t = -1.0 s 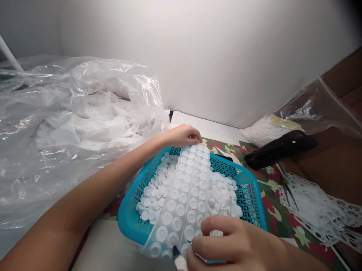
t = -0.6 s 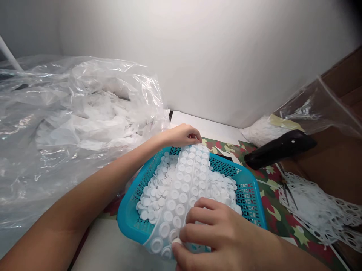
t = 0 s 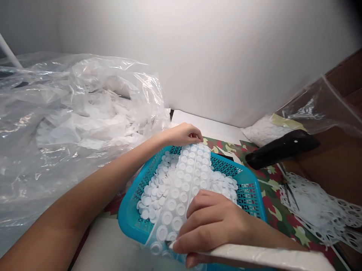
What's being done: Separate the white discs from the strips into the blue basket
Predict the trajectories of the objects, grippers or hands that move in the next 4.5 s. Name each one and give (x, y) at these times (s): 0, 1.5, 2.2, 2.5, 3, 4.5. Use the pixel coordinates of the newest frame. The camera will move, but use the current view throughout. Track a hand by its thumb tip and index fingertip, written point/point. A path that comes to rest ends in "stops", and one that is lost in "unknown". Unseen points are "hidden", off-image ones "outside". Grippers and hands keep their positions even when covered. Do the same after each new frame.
white-handled craft knife: (255, 255) (255, 233) (238, 218) (229, 224) (256, 193) (245, 160)
left hand: (200, 141)/(203, 144) (200, 141)/(202, 143) (200, 141)/(203, 143) (200, 141)/(202, 143) (202, 135)/(206, 137) unknown
right hand: (183, 269)/(175, 249) (195, 246)/(195, 254) (200, 249)/(210, 262) (198, 255)/(210, 265) (211, 227)/(206, 238) (237, 153)/(243, 158)

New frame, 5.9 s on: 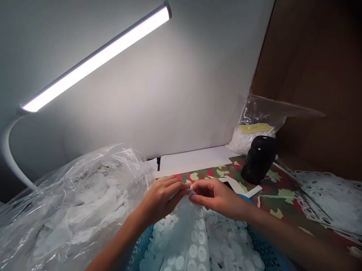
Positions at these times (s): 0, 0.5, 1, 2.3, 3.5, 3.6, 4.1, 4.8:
translucent strip of white discs: (186, 232) (188, 229) (189, 235) (193, 242) (202, 241) (202, 241) (198, 244) (197, 245)
left hand: (186, 191)/(190, 190) (182, 186)/(186, 188) (187, 190)/(189, 193) (184, 200)/(185, 206) (184, 206)/(192, 209) (187, 206)/(189, 211) (194, 202)/(190, 205) (189, 199)/(197, 196)
right hand: (189, 200)/(195, 204) (191, 198)/(186, 197) (193, 192)/(196, 205) (201, 194)/(208, 195) (208, 175)/(219, 182) (207, 179)/(219, 185) (200, 196)/(211, 195) (196, 203)/(203, 200)

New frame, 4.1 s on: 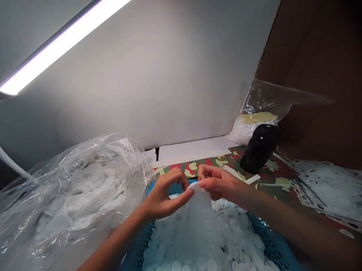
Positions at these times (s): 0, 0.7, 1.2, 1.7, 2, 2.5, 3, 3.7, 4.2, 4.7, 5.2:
translucent strip of white discs: (195, 230) (194, 231) (196, 232) (196, 238) (196, 240) (196, 241) (197, 240) (198, 240) (200, 241) (203, 242) (207, 236)
left hand: (193, 190)/(188, 194) (187, 187)/(196, 184) (191, 186)/(194, 186) (190, 196)/(186, 203) (187, 195)/(184, 203) (188, 202)/(184, 211) (193, 200)/(187, 210) (190, 197)/(188, 208) (192, 204)/(191, 216) (189, 207)/(188, 220) (189, 203)/(178, 214)
right hand: (199, 184)/(210, 184) (195, 192)/(202, 189) (195, 179)/(203, 191) (193, 189)/(203, 201) (195, 199)/(201, 204) (196, 202)/(204, 204) (196, 195)/(209, 201) (197, 196)/(208, 201) (202, 207)/(213, 204) (202, 207)/(220, 203) (206, 200)/(222, 195)

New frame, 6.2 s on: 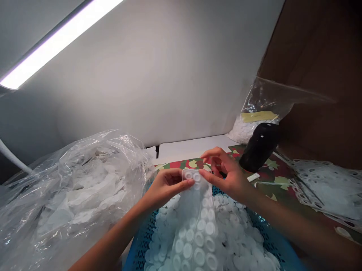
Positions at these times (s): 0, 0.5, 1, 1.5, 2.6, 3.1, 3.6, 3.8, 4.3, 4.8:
left hand: (195, 182)/(192, 187) (193, 179)/(196, 179) (196, 185)/(194, 191) (190, 186)/(188, 193) (196, 181)/(198, 183) (196, 187)/(197, 185) (194, 187)/(202, 182) (192, 187)/(198, 186) (200, 190)/(200, 178) (197, 185)/(193, 170)
right hand: (202, 172)/(202, 164) (199, 178)/(191, 174) (200, 181)/(193, 176) (200, 181)/(195, 183) (200, 178)/(200, 179) (200, 181)/(197, 183) (203, 175)/(202, 179) (209, 163)/(211, 169) (206, 191)/(215, 194) (200, 184)/(194, 180)

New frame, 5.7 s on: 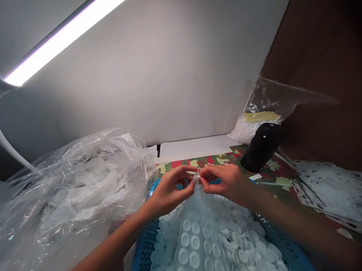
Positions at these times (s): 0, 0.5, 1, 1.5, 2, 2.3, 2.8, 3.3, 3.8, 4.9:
left hand: (197, 183)/(201, 171) (193, 185)/(198, 164) (201, 185)/(202, 174) (201, 191)/(205, 171) (201, 191)/(203, 164) (203, 195)/(205, 167) (205, 197)/(205, 166) (202, 196)/(210, 168) (203, 195)/(206, 164) (200, 185)/(200, 161)
right hand: (203, 182)/(201, 182) (214, 173)/(216, 174) (204, 184)/(200, 179) (203, 180)/(203, 178) (208, 175)/(207, 179) (220, 161)/(225, 164) (208, 192)/(203, 187) (210, 189)/(210, 193) (209, 184)/(210, 187) (208, 182)/(206, 184)

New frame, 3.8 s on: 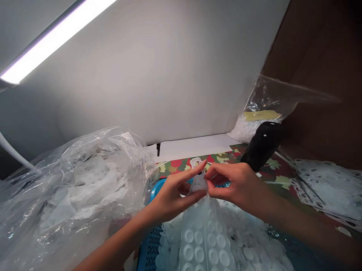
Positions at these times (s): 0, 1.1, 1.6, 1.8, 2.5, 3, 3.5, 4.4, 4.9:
translucent strip of white discs: (204, 230) (204, 228) (207, 228) (205, 228) (208, 232) (211, 229) (211, 227) (213, 228) outside
left hand: (203, 194)/(206, 163) (200, 184)/(200, 160) (200, 186)/(200, 158) (200, 186)/(199, 157) (201, 194)/(204, 160) (206, 200)/(207, 162) (202, 201)/(202, 158) (197, 186)/(195, 156) outside
right hand: (209, 183)/(210, 186) (208, 181)/(205, 182) (216, 168)/(216, 170) (223, 159)/(225, 161) (208, 187)/(205, 191) (226, 164)/(229, 169) (223, 203)/(202, 163) (226, 190)/(225, 193) outside

